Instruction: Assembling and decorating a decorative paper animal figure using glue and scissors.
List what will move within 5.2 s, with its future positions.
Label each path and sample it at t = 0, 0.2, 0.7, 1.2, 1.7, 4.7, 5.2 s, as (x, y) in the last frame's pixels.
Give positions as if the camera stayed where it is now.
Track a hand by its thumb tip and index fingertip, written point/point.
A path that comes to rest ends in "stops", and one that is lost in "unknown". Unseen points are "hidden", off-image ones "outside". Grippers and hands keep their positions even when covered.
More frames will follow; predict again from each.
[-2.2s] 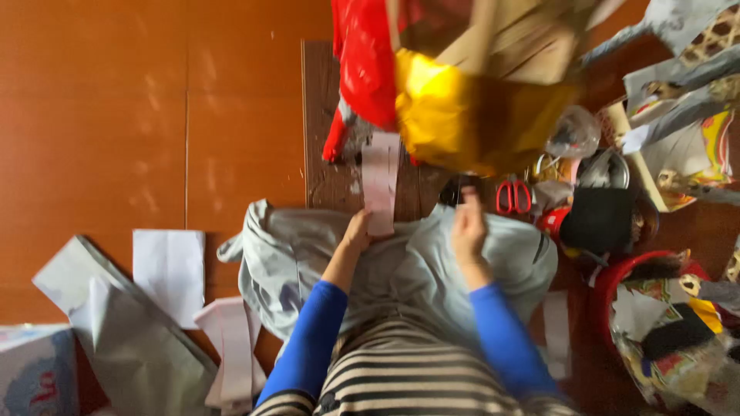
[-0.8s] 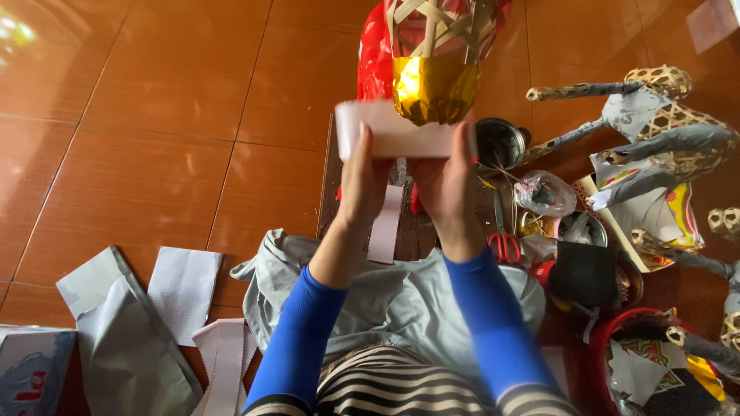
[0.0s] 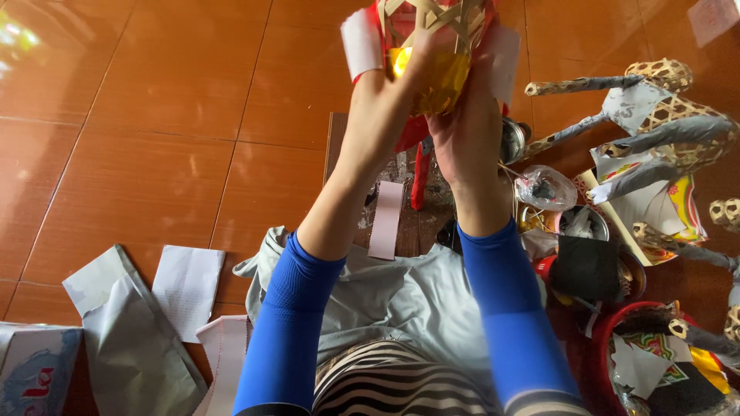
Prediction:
red paper horse figure on a bamboo frame: (422, 46) (422, 46) (422, 46) (422, 46) (422, 46) hidden (413, 92)
red paper strip with white back: (362, 44) (367, 41) (370, 31) (374, 35) (392, 44) hidden hidden
left hand: (396, 36)/(410, 21) (446, 57)/(424, 26) (435, 53)/(408, 21) (430, 56)/outside (440, 59)/(417, 21) (382, 126)/(381, 122) (382, 137)/(385, 150)
right hand: (492, 64)/(456, 52) (495, 63)/(455, 41) (468, 52)/(488, 3) (454, 55)/(481, 3) (444, 35)/(455, 43) unknown

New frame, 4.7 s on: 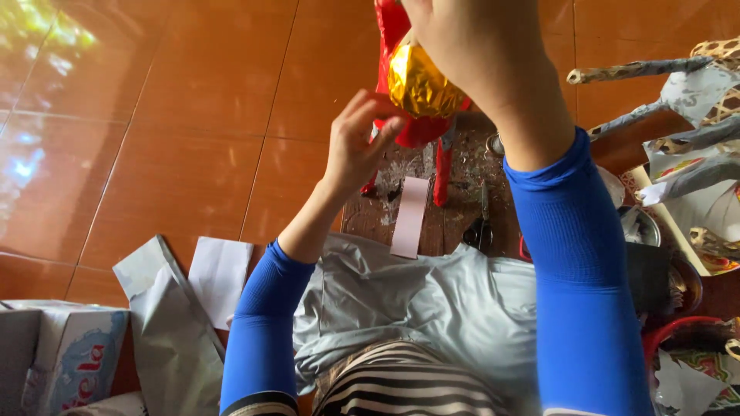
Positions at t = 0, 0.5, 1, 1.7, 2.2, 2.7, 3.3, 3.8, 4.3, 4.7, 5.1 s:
red paper horse figure on a bamboo frame: hidden (430, 72) (478, 95) (348, 114) (281, 192) (288, 177) (231, 171) (206, 125) stops
red paper strip with white back: (409, 216) (409, 216) (409, 216) (409, 216) (409, 216) (409, 216) (409, 216) (409, 216) (456, 195) (440, 199) (395, 204)
thin wooden glue brush: hidden hidden hidden hidden hidden hidden hidden (565, 166) (570, 142) (527, 162) (443, 190)
left hand: (393, 111)/(393, 106) (393, 123)/(398, 136) (316, 261)/(309, 254) (274, 247)/(246, 226) (297, 263)/(272, 246) (264, 269)/(254, 262) (258, 269)/(256, 272) (415, 239)/(398, 231) (410, 241)/(399, 234) (405, 242)/(404, 238) (395, 241)/(399, 238)

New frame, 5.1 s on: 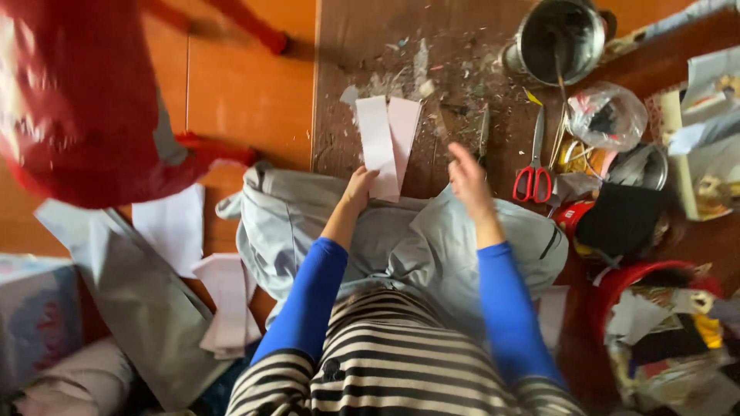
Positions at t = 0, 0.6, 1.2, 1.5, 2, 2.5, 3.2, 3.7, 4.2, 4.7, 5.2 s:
red paper horse figure on a bamboo frame: (75, 87) (75, 87) (75, 87) (75, 87) (75, 87) (75, 87) (75, 87) (155, 104) (178, 94) (100, 162) (100, 162)
red paper strip with white back: (377, 147) (372, 147) (376, 140) (378, 150) (375, 149) (380, 150) (391, 181) (403, 182) (389, 180) (331, 217) (276, 221)
thin wooden glue brush: (438, 116) (376, 167) (416, 198) (380, 132) (378, 131) (539, 53) hidden hidden hidden hidden hidden
left hand: (376, 169)/(381, 164) (374, 174)/(383, 174) (372, 166)/(383, 165) (372, 175)/(385, 171) (371, 175)/(383, 173) (374, 172)/(387, 170) (304, 162)/(303, 169) (279, 157)/(260, 155) (300, 174)/(272, 159) (332, 236)/(296, 196) (272, 225)/(240, 189)
right hand: (452, 163)/(448, 145) (405, 194)/(399, 179) (434, 225)/(431, 216) (399, 164)/(392, 152) (395, 167)/(390, 148) (521, 110)/(529, 84) (396, 177)/(394, 171) (416, 179)/(412, 172) (399, 177)/(398, 171) (335, 189)/(344, 185) (299, 196)/(301, 189)

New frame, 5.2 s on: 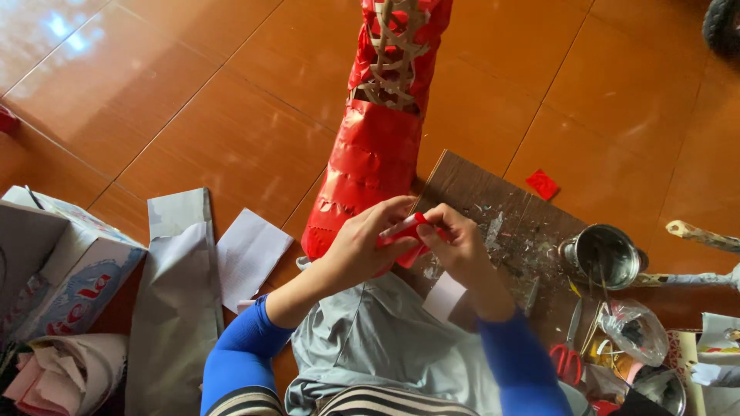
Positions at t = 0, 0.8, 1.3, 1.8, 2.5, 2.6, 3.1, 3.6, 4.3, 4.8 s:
red paper strip with white back: (409, 235) (406, 219) (392, 135) (393, 137) (392, 137) (391, 135) (386, 133) (389, 133) (383, 95) (379, 93)
left hand: (407, 235)/(408, 200) (367, 192)/(373, 182) (331, 100)/(342, 110) (338, 82)/(346, 97) (345, 84)/(358, 85) (348, 84)/(360, 85) (349, 78)/(354, 87) (352, 90)/(371, 89) (369, 103)/(350, 67) (384, 116)/(359, 70)
right hand: (422, 229)/(420, 227) (429, 233)/(429, 206) (464, 123)/(451, 119) (463, 125)/(453, 125) (442, 131)/(438, 116) (439, 131)/(441, 108) (429, 126)/(443, 111) (435, 116)/(453, 86) (393, 85)/(450, 43) (387, 70)/(460, 38)

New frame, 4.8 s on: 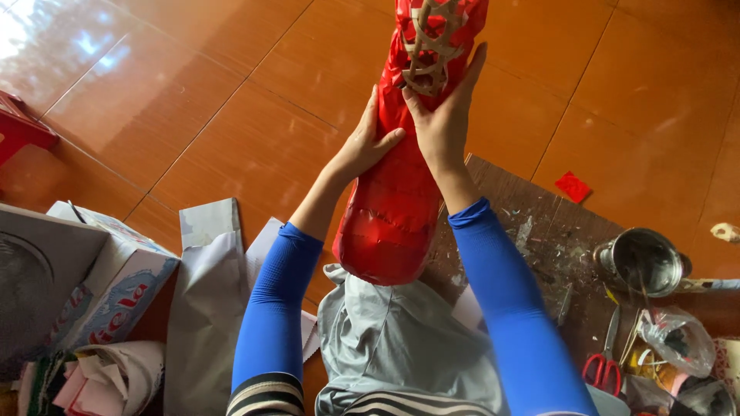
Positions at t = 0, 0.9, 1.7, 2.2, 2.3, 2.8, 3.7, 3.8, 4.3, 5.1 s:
folded red and white serrated paper strips: hidden hidden outside outside outside outside (593, 346) (586, 340) (487, 294) (515, 285)
left hand: (403, 133)/(374, 84) (312, 61)/(334, 40) (444, 344)/(454, 322) (482, 319)/(493, 311) (479, 316)/(495, 313) (486, 331)/(495, 322) (548, 355)/(563, 362) (538, 322)/(564, 334) (486, 240)/(502, 243) (507, 321)/(521, 313)
right hand: (405, 86)/(487, 46) (468, 145)/(481, 119) (469, 298)/(473, 294) (525, 323)/(531, 317) (575, 361)/(581, 356) outside (560, 360)/(565, 348) (540, 351)/(543, 337) (499, 384)/(500, 359) (527, 324)/(535, 322)

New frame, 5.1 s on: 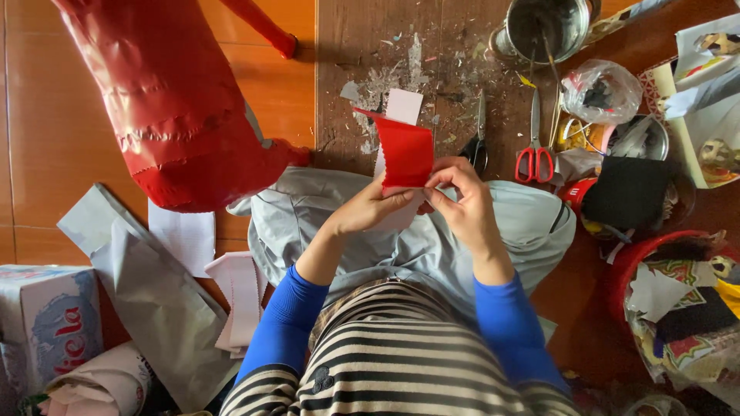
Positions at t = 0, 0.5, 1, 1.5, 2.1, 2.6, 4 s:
folded red and white serrated paper strips: (405, 156) (372, 162) (386, 175) (410, 180) (412, 180) (414, 182) (417, 158)
left hand: (411, 197)/(423, 180) (335, 129)/(388, 112) (374, 141)/(397, 133) (377, 176)/(435, 171) (409, 180)/(442, 186) (406, 189)/(430, 172) (367, 169)/(380, 163)
right hand: (425, 191)/(430, 186) (409, 217)/(410, 211) (439, 246)/(441, 240) (455, 134)/(461, 133) (451, 134)/(456, 132) (449, 142)/(453, 145) (423, 171)/(419, 168)

